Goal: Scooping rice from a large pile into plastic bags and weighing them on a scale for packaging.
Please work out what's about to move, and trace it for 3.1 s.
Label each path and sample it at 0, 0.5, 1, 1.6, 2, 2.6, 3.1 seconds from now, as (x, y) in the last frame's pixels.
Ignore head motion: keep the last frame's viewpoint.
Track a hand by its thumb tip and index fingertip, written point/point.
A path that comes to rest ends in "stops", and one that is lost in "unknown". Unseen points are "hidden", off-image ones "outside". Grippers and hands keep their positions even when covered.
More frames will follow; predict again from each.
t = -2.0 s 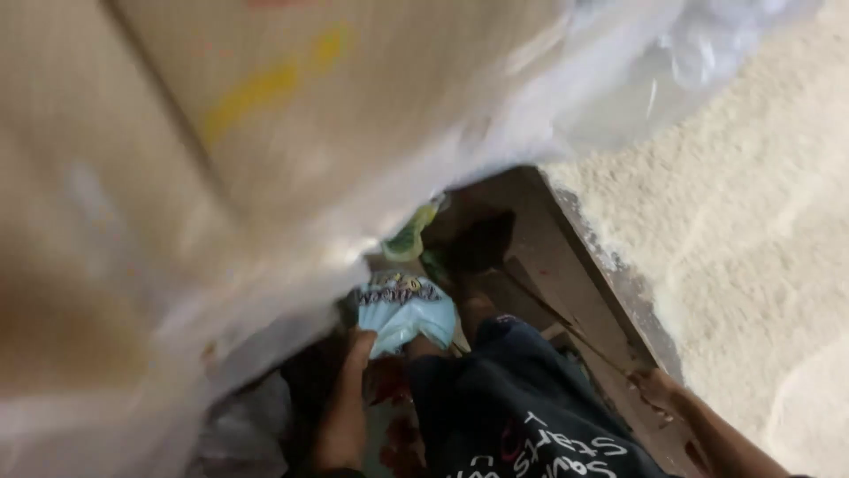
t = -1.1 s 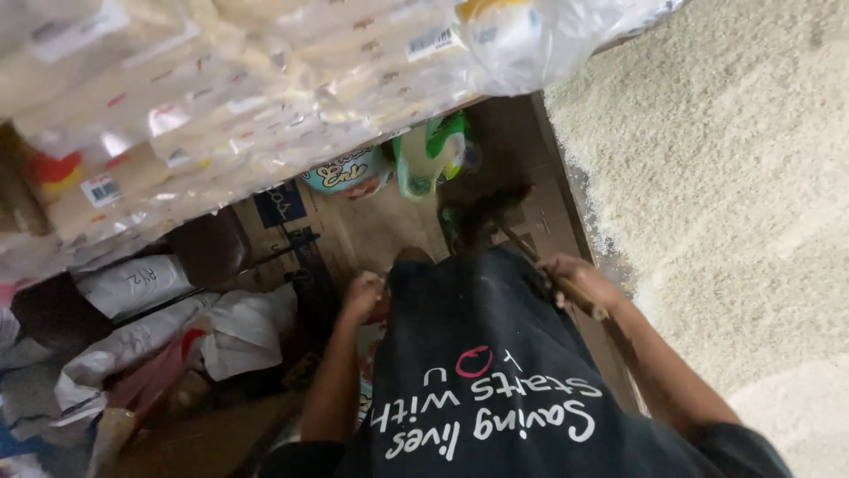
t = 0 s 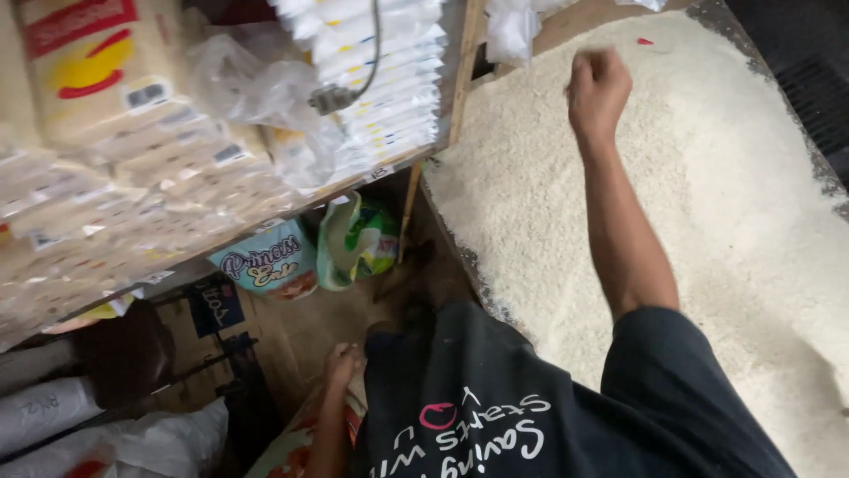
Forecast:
clear plastic bag: hidden hidden (543, 57) (418, 287) (361, 384) (362, 327) (333, 376)
left hand: (356, 347)/(358, 348) (367, 356)/(372, 368) (400, 293)/(390, 295) (399, 314)/(398, 322) (326, 406)/(318, 409) (344, 332)/(365, 347) (302, 375)/(319, 368)
right hand: (580, 62)/(574, 65) (584, 3)/outside (535, 145)/(544, 143) (495, 216)/(470, 200) (402, 319)/(404, 316) (345, 285)/(380, 318) (271, 338)/(308, 359)

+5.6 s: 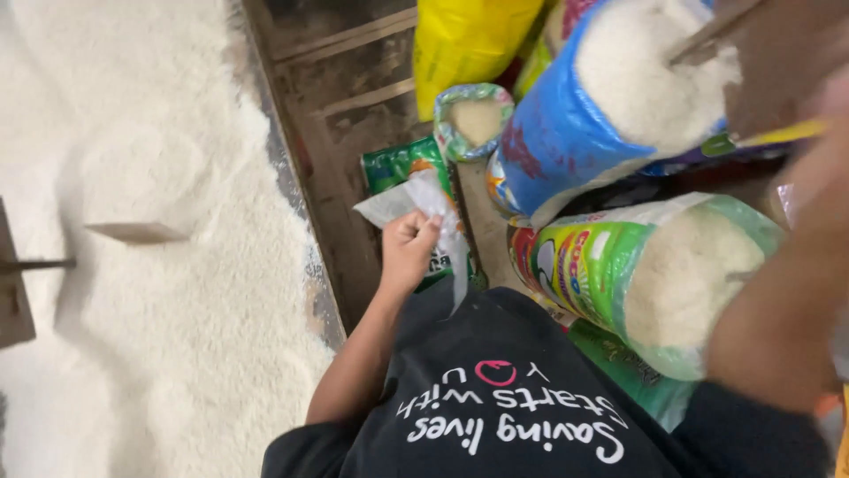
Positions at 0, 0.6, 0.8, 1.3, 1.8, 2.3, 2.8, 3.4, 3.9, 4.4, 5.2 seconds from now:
clear plastic bag: (424, 215) (495, 195) (506, 156) (383, 27) (266, 28) (239, 34) (285, 22) (437, 112) (428, 108) (434, 96) (516, 107)
metal scoop with wooden handle: hidden hidden hidden hidden outside outside (383, 20) (670, 394) (621, 342) (624, 297) (602, 308)
left hand: (435, 217)/(419, 246) (523, 178)/(513, 196) (483, 117)/(470, 136) (318, 26)/(315, 30) (215, 26)/(223, 34) (199, 22)/(210, 32) outside (464, 80)/(459, 91) (437, 58)/(426, 73) (447, 46)/(441, 63) (545, 79)/(535, 92)

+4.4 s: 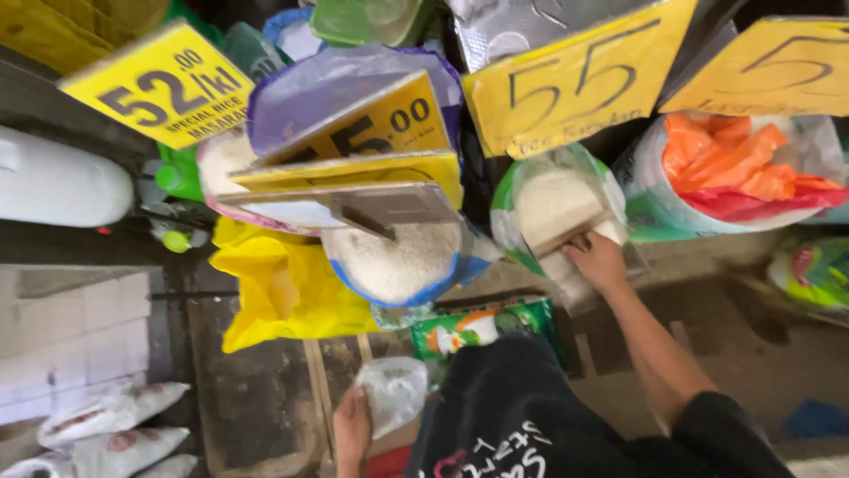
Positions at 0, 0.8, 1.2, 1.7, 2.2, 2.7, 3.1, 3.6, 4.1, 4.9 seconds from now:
clear plastic bag: (393, 393) (409, 336) (372, 352) (300, 409) (290, 425) outside outside outside hidden hidden
metal scoop with wooden handle: (573, 239) (587, 300) (434, 383) (321, 389) (428, 320) (346, 337) (329, 341) (306, 367) (314, 402) (433, 351)
left hand: (360, 390)/(370, 389) (394, 327)/(401, 327) (377, 364)/(372, 350) (295, 398)/(296, 383) (224, 472)/(236, 445) outside outside outside outside (404, 446)/(406, 444)
right hand: (559, 245)/(573, 246) (600, 328)/(614, 322) (438, 399)/(443, 378) (316, 412)/(328, 398) (455, 326)/(445, 288) (363, 344)/(371, 333) (340, 347)/(349, 338) (315, 367)/(319, 358) (332, 388)/(330, 381) (464, 349)/(458, 336)

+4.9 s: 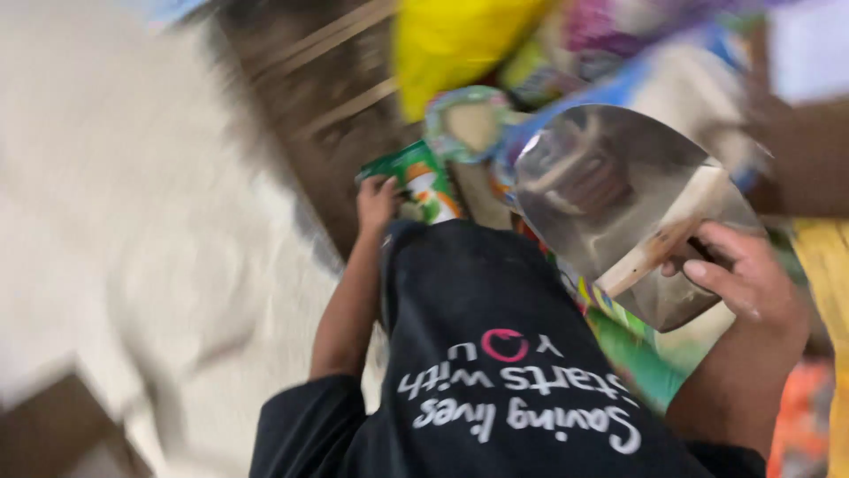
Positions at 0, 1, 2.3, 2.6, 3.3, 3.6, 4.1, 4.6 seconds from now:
clear plastic bag: hidden hidden outside outside (597, 251) (722, 370) (710, 336) (848, 308)
metal scoop with wooden handle: (634, 219) (702, 335) hidden hidden (771, 354) stops
left hand: (390, 183)/(386, 183) (412, 195)/(403, 197) outside outside (555, 216)/(570, 205) (764, 298)/(704, 288) (689, 263)/(699, 250) (709, 310)/(721, 280)
right hand: (687, 262)/(669, 246) (663, 309)/(649, 314) unknown

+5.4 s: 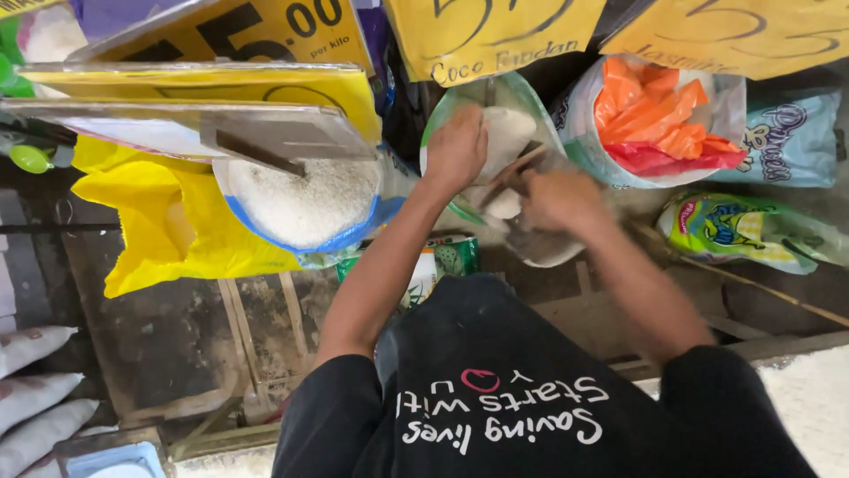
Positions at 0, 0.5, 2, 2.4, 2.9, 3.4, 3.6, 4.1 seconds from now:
clear plastic bag: (497, 139) (501, 154) (345, 344) (345, 344) (472, 177) (479, 169) (479, 174) (502, 171)
metal scoop with wooden handle: (528, 206) (599, 229) (275, 261) (256, 238) stops
left hand: (486, 130)/(477, 134) (492, 164)/(482, 159) (291, 299)/(334, 247) (270, 283)/(299, 251) (471, 237)/(454, 230) (478, 217)/(470, 222) (481, 216)/(470, 221) (462, 206)/(456, 210)
right hand: (520, 210)/(529, 199) (587, 231)/(593, 221) (280, 198)/(272, 186) (254, 195)/(256, 184) (514, 139)/(508, 131) (504, 124)/(502, 121) (497, 124)/(498, 121) (554, 120)/(548, 119)

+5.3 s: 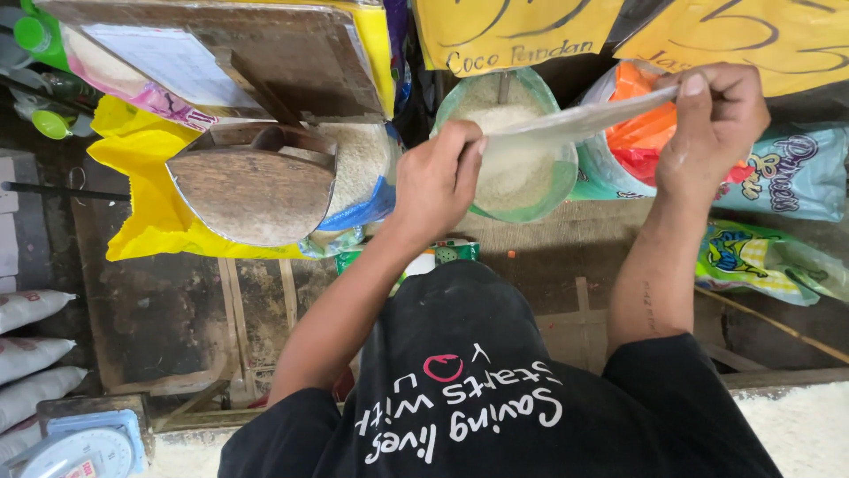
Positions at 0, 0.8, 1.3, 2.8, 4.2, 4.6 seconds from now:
clear plastic bag: (557, 130) (583, 134) (579, 141) (502, 284) (518, 213) (459, 239)
yellow 53 Jasmine price sign: (749, 37) (749, 37) (779, 28) (544, 31) stops
bunch of orange and red plastic bags: (643, 130) (643, 130) (643, 130) (657, 111) (456, 148) (456, 148)
left hand: (476, 144)/(474, 147) (480, 165)/(479, 169) (439, 213)/(437, 219) (481, 315)/(474, 317) (415, 242)/(421, 221) (462, 238)/(459, 232)
right hand: (692, 73)/(686, 84) (716, 90)/(712, 89) outside (695, 143)/(694, 135) (645, 149)/(651, 142) (507, 233)/(508, 220)

